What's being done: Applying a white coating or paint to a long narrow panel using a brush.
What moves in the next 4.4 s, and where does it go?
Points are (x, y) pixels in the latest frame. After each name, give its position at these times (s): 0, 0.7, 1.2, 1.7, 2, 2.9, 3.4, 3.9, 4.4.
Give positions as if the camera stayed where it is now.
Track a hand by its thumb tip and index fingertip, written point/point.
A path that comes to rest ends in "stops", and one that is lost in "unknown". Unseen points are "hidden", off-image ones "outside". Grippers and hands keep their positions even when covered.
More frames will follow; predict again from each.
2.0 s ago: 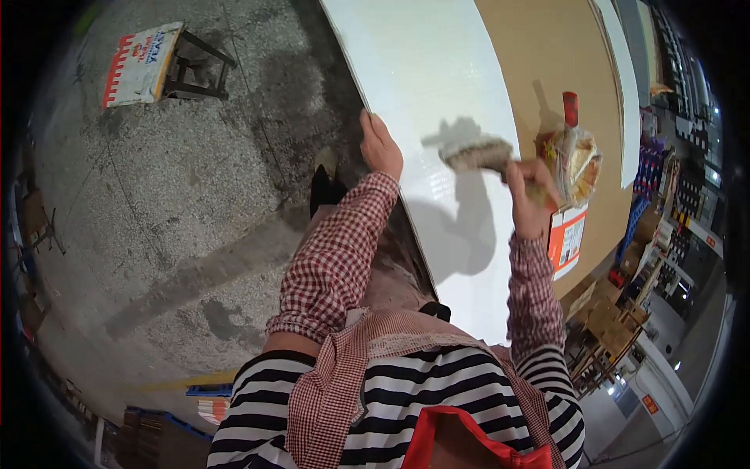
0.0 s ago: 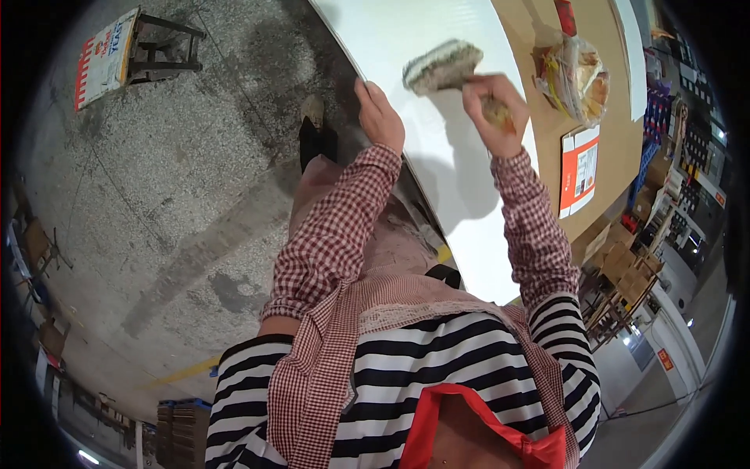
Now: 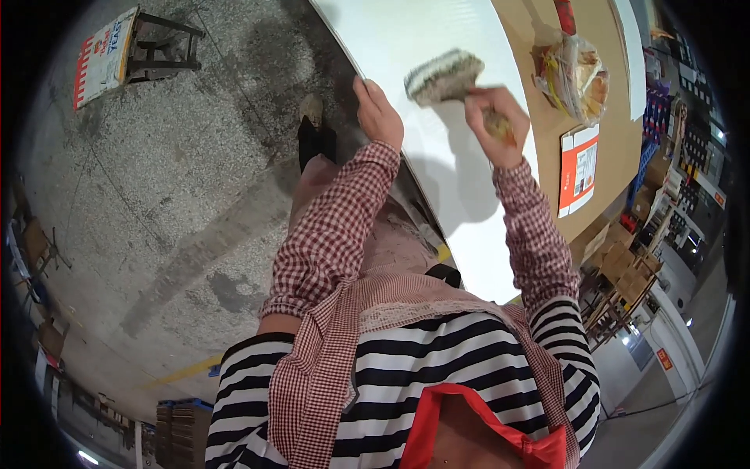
wide paint brush: (458, 87) (487, 171) (502, 169) (497, 135) (495, 19) outside outside (525, 47) outside
left hand: (371, 81)/(356, 74) (367, 82)/(355, 75) (361, 86)/(345, 79) (326, 66)/(329, 64) outside outside outside outside (315, 18)/(308, 23)
right hand: (474, 107)/(481, 107) (497, 184)/(501, 184) (513, 164)/(516, 170) (507, 130)/(512, 141) (524, 24)/(520, 31) outside outside (561, 72)/(551, 62) outside

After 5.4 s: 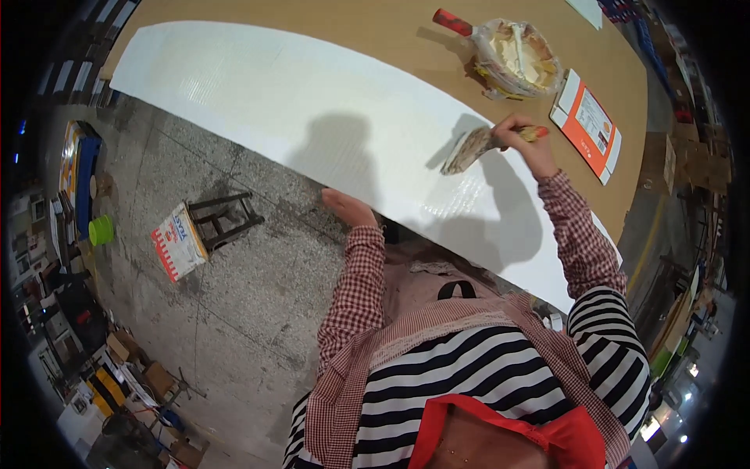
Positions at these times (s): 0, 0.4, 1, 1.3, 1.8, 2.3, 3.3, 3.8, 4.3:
wide paint brush: (483, 142) (592, 60) (531, 47) (549, 46) (562, 43) (591, 86) (572, 248) (481, 178) (559, 220)
left hand: (324, 191)/(320, 192) (325, 193)/(326, 190) (326, 191)/(327, 189) (329, 190)/(329, 189) (330, 189)/(328, 187) (330, 197)/(327, 194) (362, 201)/(340, 200) stops
right hand: (504, 130)/(502, 131) (611, 58)/(607, 52) (530, 38)/(535, 39) (548, 32)/(551, 35) (572, 28)/(569, 28) (629, 101)/(615, 90) (580, 241)/(584, 245) (497, 179)/(503, 180) (570, 217)/(572, 219)

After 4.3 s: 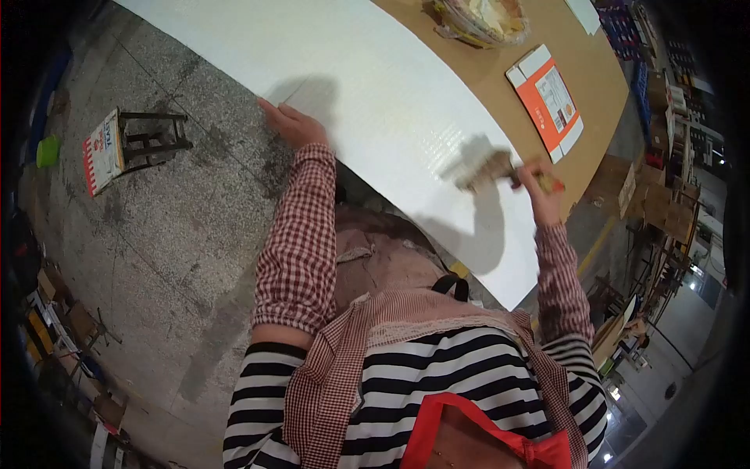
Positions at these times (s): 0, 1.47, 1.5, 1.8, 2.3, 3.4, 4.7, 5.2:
wide paint brush: (502, 171) (388, 14) (383, 12) (419, 71) (411, 66) (428, 64) (485, 145) (469, 113)
right hand: (515, 171)/(517, 175) (416, 3)/(410, 9) (410, 1)/(404, 7) (440, 59)/(437, 66) (436, 52)/(432, 58) (456, 61)/(449, 66) (512, 144)/(507, 149) (508, 108)/(500, 114)

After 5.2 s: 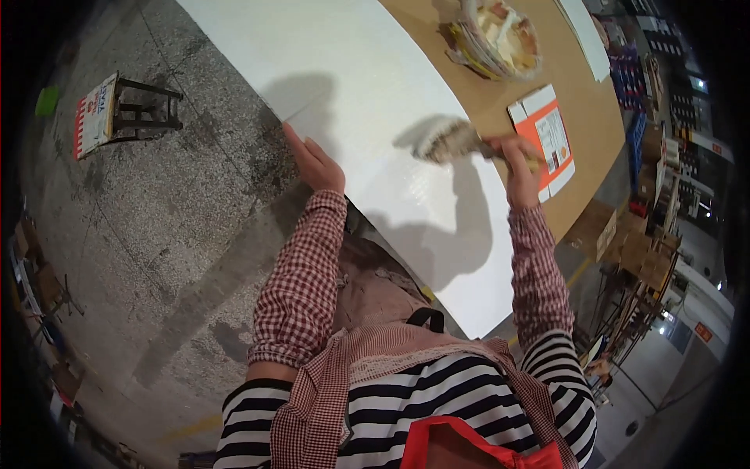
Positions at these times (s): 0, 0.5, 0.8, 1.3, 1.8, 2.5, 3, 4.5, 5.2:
wide paint brush: (466, 143) (421, 76) (436, 84) (469, 147) (483, 189) (453, 221) (382, 142) (410, 159) (483, 154)
left hand: (308, 138)/(284, 125) (314, 138)/(288, 124) (312, 138)/(288, 124) (308, 137)/(285, 123) (307, 132)/(284, 120) (333, 162)/(311, 146) (335, 161)/(313, 145) (359, 188)/(335, 172) (362, 191)/(337, 177)
right hand: (507, 145)/(497, 149) (451, 64)/(446, 73) (467, 70)/(459, 79) (495, 131)/(488, 140) (504, 169)/(499, 176) (463, 213)/(468, 215) (394, 145)/(401, 143) (423, 175)/(429, 173) (526, 167)/(516, 157)

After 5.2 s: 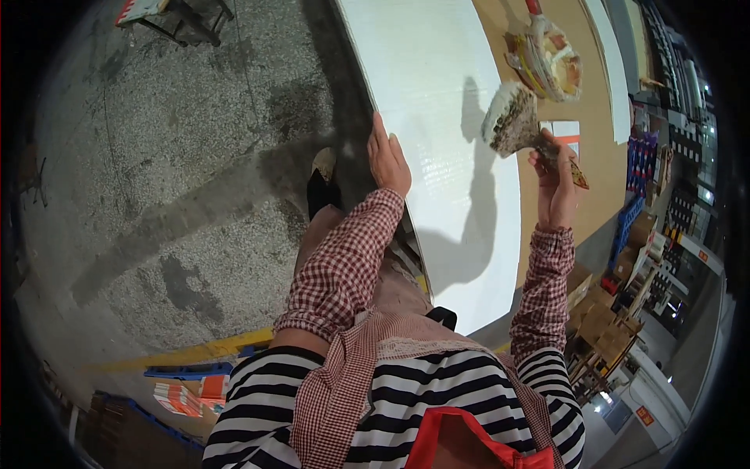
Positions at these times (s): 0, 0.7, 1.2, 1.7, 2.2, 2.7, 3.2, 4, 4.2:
wide paint brush: (525, 131) (467, 160) (472, 181) (445, 69) (462, 97) (475, 148) (487, 216) (475, 188) (480, 256)
left hand: (393, 136)/(374, 114) (393, 137)/(374, 114) (394, 136)/(373, 114) (395, 134)/(376, 110) (395, 133)/(375, 110) (405, 168)/(386, 144) (401, 172)/(382, 149) (403, 176)/(387, 154) (402, 178)/(386, 156)
right hand: (561, 153)/(553, 143) (478, 150)/(484, 155) (484, 180)/(489, 183) (454, 77)/(460, 75) (475, 105)/(481, 107) (489, 160)/(495, 163) (496, 229)/(500, 233) (477, 204)/(483, 203) (484, 269)/(488, 271)

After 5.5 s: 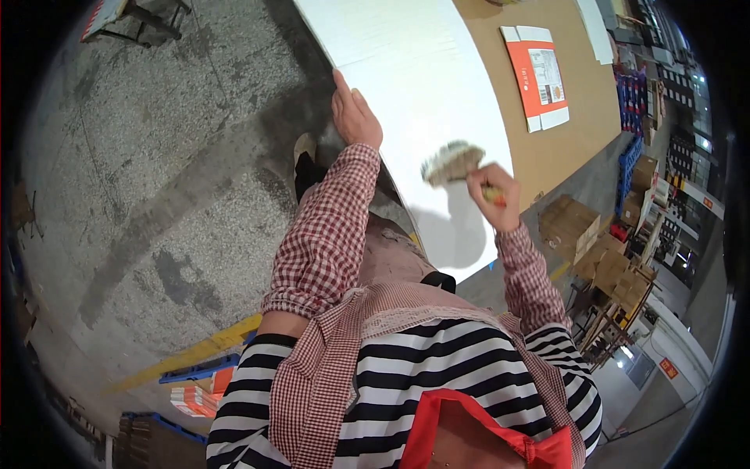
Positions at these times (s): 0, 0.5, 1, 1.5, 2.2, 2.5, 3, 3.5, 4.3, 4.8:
wide paint brush: (462, 170) (462, 110) (542, 181) (475, 34) (472, 58) (491, 115) (498, 146) (527, 94) (489, 89) (500, 162)
left hand: (357, 91)/(335, 73) (357, 91)/(332, 72) (330, 70)/(303, 61) (311, 27)/(291, 23) (312, 30)/(294, 24) (309, 30)/(290, 23) (312, 31)/(294, 27) (315, 30)/(293, 21) (309, 33)/(289, 23) (309, 26)/(287, 18)
right hand: (472, 175)/(477, 176) (475, 119)/(482, 127) (561, 202)/(561, 190) (496, 40)/(490, 43) (489, 64)/(486, 70) (507, 115)/(504, 121) (519, 148)/(515, 151) (566, 115)/(551, 104) (504, 98)/(502, 104) (515, 172)/(512, 172)

